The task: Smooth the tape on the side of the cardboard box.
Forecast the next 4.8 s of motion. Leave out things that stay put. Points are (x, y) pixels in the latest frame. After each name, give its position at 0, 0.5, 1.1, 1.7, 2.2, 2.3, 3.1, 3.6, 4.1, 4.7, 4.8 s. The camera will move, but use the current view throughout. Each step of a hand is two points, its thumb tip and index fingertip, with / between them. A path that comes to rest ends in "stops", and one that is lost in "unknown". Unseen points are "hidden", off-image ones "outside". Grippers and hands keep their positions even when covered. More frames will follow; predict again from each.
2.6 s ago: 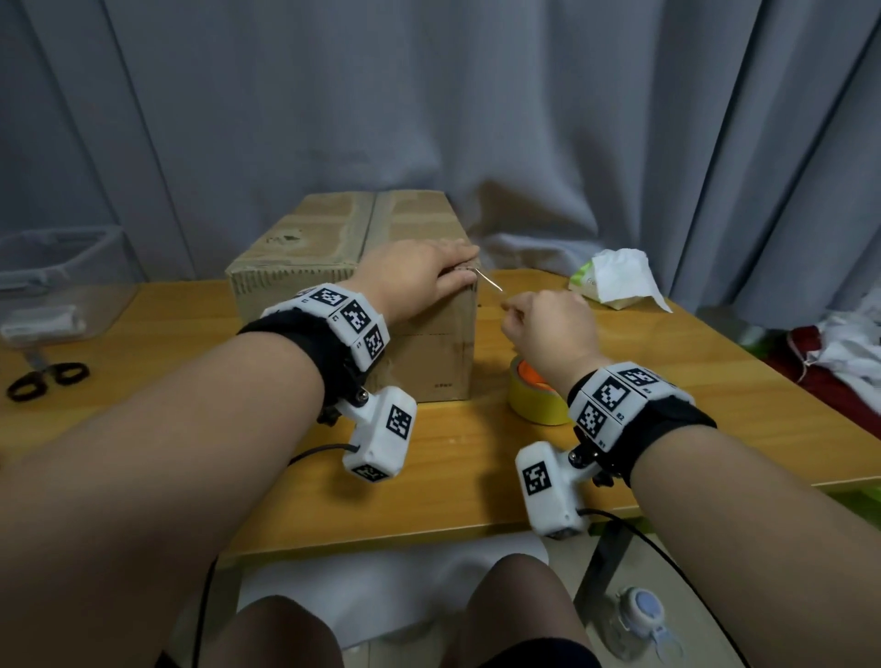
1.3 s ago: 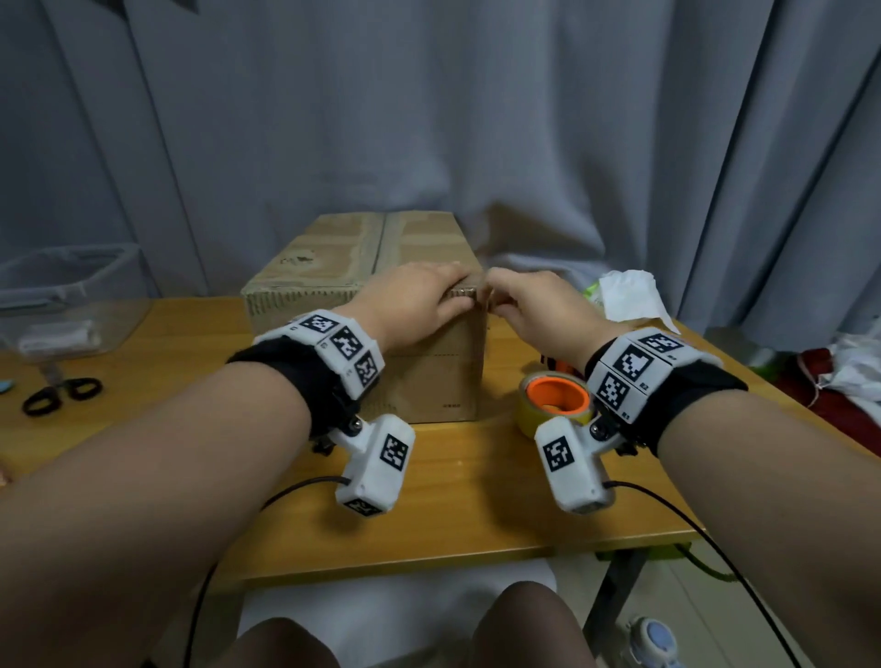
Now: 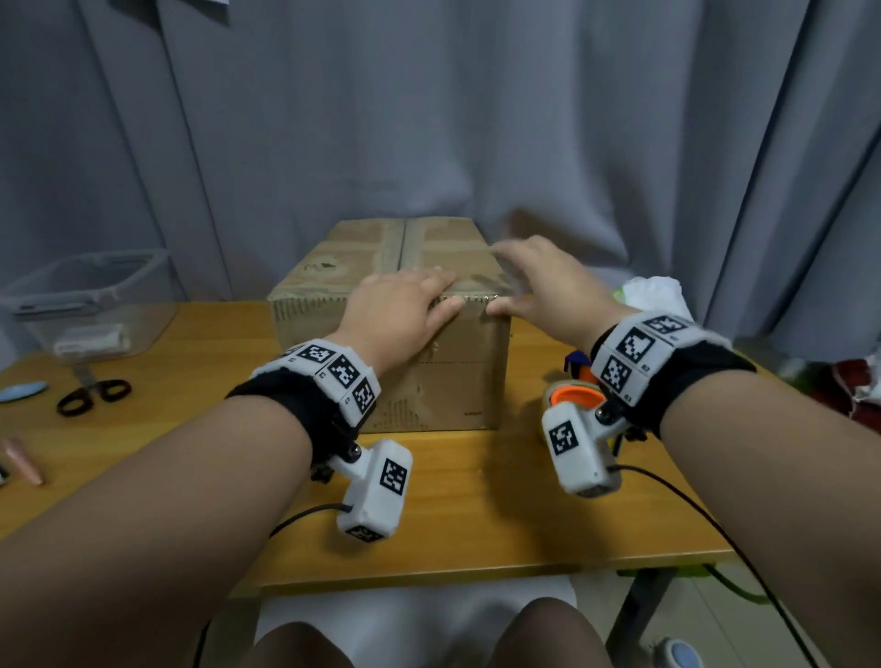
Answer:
brown cardboard box: (394, 320) (391, 328) (383, 329) (366, 330) (364, 331) (328, 335) (353, 325) (409, 330) (398, 355) (374, 357) (376, 364)
left hand: (461, 298)/(456, 267) (405, 314)/(395, 293) (370, 302)/(367, 284) (333, 317)/(331, 294) (405, 364)/(381, 310) (458, 353)/(416, 304) (216, 289)/(203, 280) (269, 338)/(307, 286) (332, 368)/(362, 302) (348, 330)/(333, 317) (390, 289)/(368, 308)
right hand: (485, 305)/(494, 264) (472, 300)/(466, 274) (414, 297)/(417, 270) (469, 271)/(476, 254) (430, 274)/(470, 267) (444, 277)/(450, 288) (361, 280)/(375, 279) (416, 286)/(453, 282) (428, 291)/(437, 297) (468, 294)/(471, 267) (512, 316)/(519, 284)

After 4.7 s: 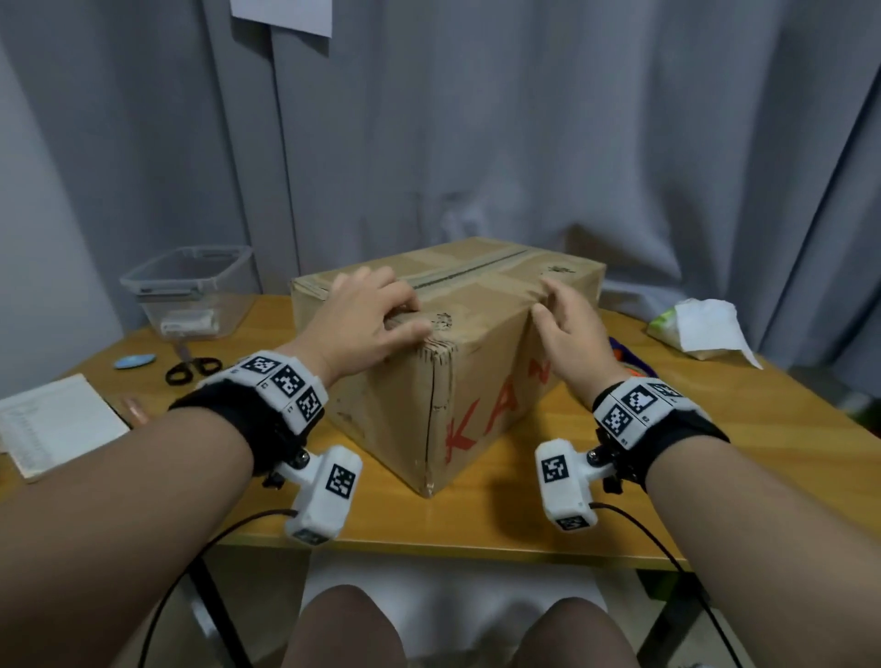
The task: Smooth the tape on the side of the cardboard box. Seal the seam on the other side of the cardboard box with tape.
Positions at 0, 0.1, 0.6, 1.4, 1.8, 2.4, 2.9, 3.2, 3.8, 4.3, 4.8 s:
brown cardboard box: (454, 351) (463, 357) (446, 313) (457, 317) (450, 287) (434, 352) (491, 332) (509, 339) (505, 353) stops
orange and blue tape dispenser with tape roll: (630, 364) (630, 364) (654, 368) (724, 353) (725, 260) (551, 259) (675, 196) (677, 186) (617, 123) (585, 131) (567, 151)
left hand: (441, 326)/(416, 315) (477, 294)/(449, 309) (581, 309)/(575, 266) (585, 300)/(578, 285) (574, 293)/(555, 283) (443, 350)/(449, 298) (586, 354)/(520, 318) (523, 335)/(509, 293) (450, 146)/(489, 224) (475, 191)/(481, 205) (448, 223)/(448, 234)
right hand: (534, 303)/(537, 278) (571, 325)/(579, 296) (629, 373)/(641, 347) (685, 368)/(673, 324) (634, 293)/(650, 272) (538, 278)/(554, 264) (632, 250)/(657, 224) (599, 247)/(610, 195) (563, 253)/(560, 187) (548, 248)/(546, 182) (541, 244)/(502, 161)

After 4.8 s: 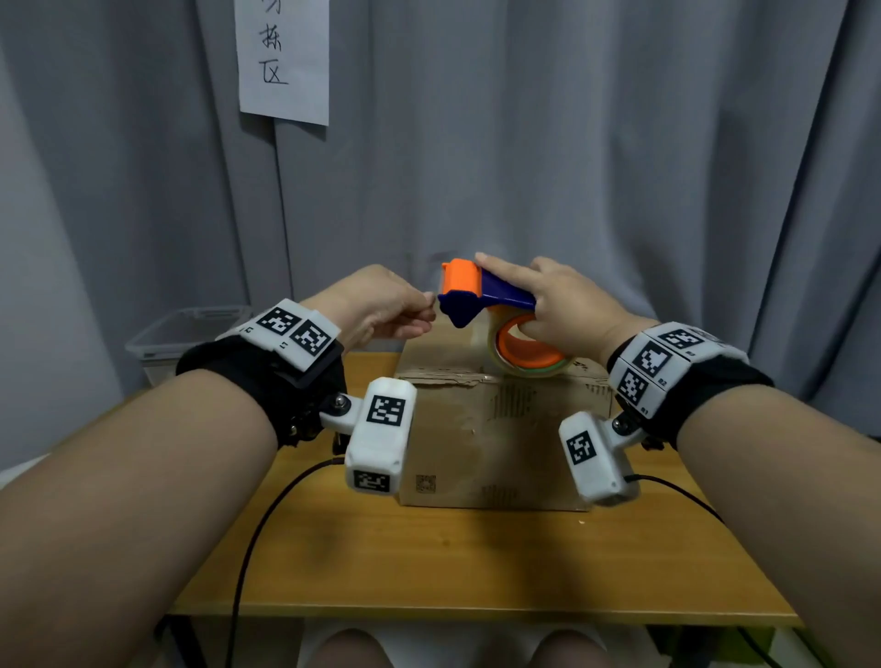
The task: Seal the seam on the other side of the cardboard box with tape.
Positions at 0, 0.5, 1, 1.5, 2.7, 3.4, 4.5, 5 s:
brown cardboard box: (498, 413) (498, 413) (498, 413) (498, 413) (498, 413) (499, 403) (478, 393) (491, 392)
orange and blue tape dispenser with tape roll: (507, 314) (505, 346) (495, 355) (496, 359) (494, 357) (511, 352) (473, 346) (545, 342)
left hand: (435, 298)/(436, 308) (351, 358)/(351, 364) (383, 350)/(345, 377) (388, 361)/(340, 381) (384, 325)/(398, 333) (412, 351)/(443, 344) (407, 373)/(413, 340) (406, 371)/(411, 341)
right hand: (519, 313)/(480, 244) (496, 329)/(451, 298) (480, 341)/(439, 316) (481, 348)/(440, 320) (473, 349)/(440, 317) (497, 342)/(460, 312) (465, 334)/(434, 310) (542, 320)/(493, 300)

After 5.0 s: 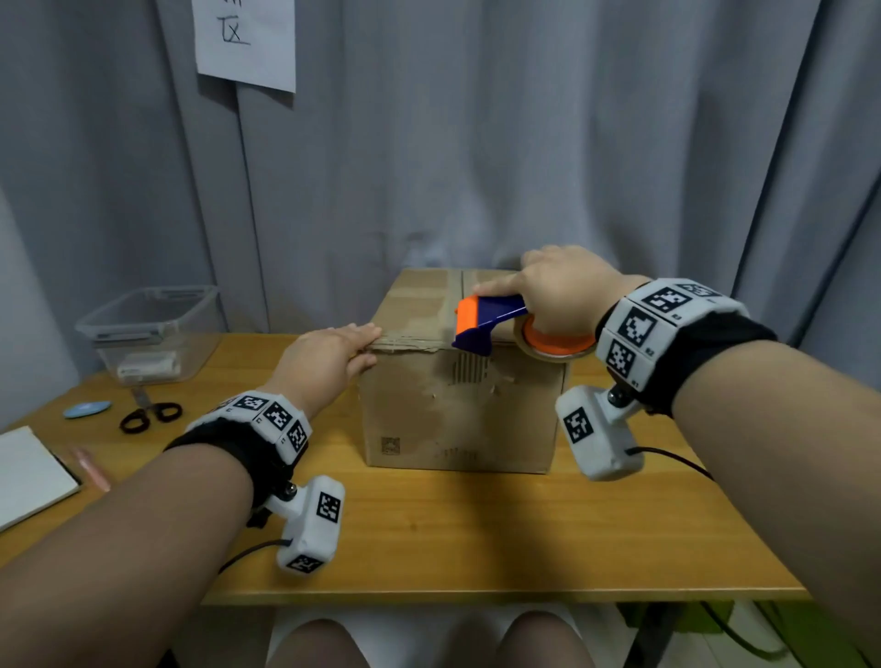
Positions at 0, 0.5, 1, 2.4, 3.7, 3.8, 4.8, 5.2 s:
brown cardboard box: (461, 375) (462, 375) (440, 370) (435, 369) (434, 366) (434, 368) (439, 361) (439, 362)
orange and blue tape dispenser with tape roll: (515, 322) (514, 333) (481, 325) (538, 333) (613, 339) (613, 338) (607, 362) (650, 379)
left hand: (374, 353)/(380, 322) (379, 356)/(387, 321) (400, 348)/(399, 338) (428, 382)/(434, 318) (477, 356)/(475, 326) (494, 370)/(487, 325) (528, 371)/(508, 343) (531, 372)/(508, 341)
right hand: (512, 300)/(463, 279) (515, 309)/(461, 293) (486, 313)/(438, 294) (541, 312)/(493, 285) (618, 335)/(582, 284) (620, 334)/(585, 283) (619, 374)/(595, 317) (657, 403)/(636, 337)

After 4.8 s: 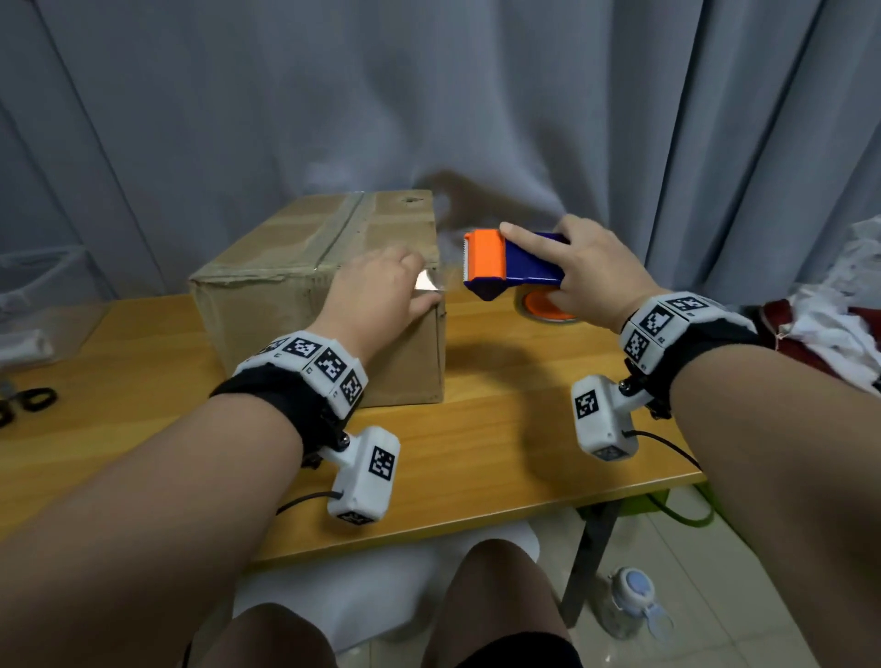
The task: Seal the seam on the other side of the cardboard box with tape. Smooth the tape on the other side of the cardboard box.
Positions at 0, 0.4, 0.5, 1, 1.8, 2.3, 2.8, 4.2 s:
brown cardboard box: (330, 292) (328, 292) (327, 294) (327, 295) (326, 296) (323, 290) (330, 303) (338, 308)
orange and blue tape dispenser with tape roll: (523, 270) (569, 282) (577, 288) (517, 314) (531, 351) (526, 369) stops
left hand: (440, 291)/(417, 264) (443, 292)/(416, 261) (443, 291)/(414, 262) (441, 291)/(413, 266) (444, 291)/(416, 265) (456, 305)/(423, 254) (257, 306)/(244, 253) (250, 291)/(272, 269)
right hand: (539, 283)/(507, 220) (581, 309)/(553, 238) (591, 313)/(560, 247) (526, 290)/(482, 262) (542, 347)/(552, 351) (507, 291)/(521, 257) (308, 285)/(309, 249) (246, 264)/(276, 261)

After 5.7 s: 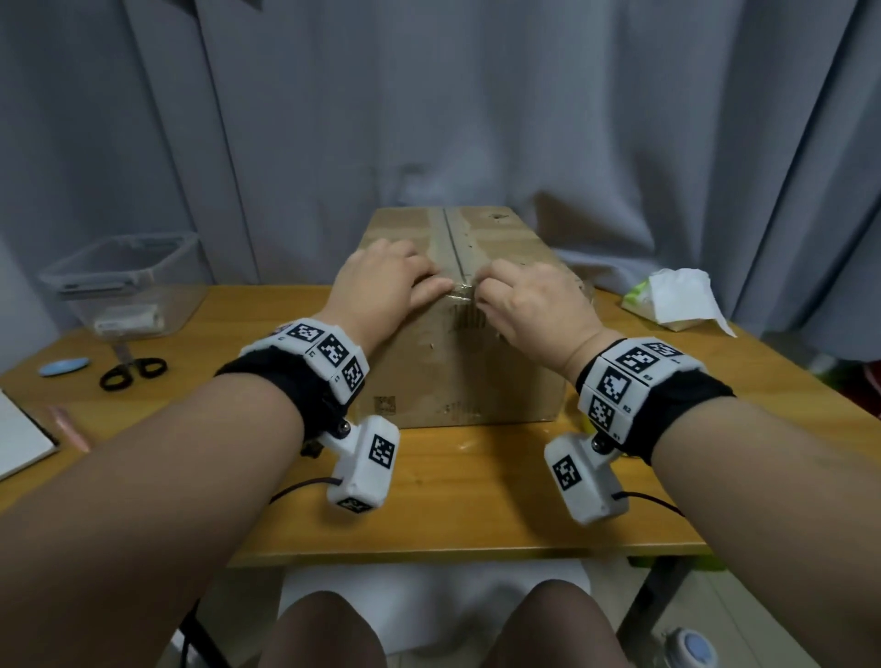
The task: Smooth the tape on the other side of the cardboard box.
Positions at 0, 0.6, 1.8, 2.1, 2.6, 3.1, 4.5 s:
brown cardboard box: (457, 320) (466, 317) (427, 295) (422, 297) (422, 298) (422, 299) (417, 305)
left hand: (452, 283)/(434, 274) (495, 262)/(470, 270) (508, 283)/(476, 262) (521, 275)/(505, 268) (523, 277)/(504, 268) (526, 278)/(506, 264) (468, 281)/(456, 271)
right hand: (484, 304)/(488, 305) (544, 252)/(531, 241) (530, 296)/(547, 245) (541, 295)/(545, 270) (564, 293)/(568, 296) (544, 314)/(535, 311) (490, 268)/(481, 246)

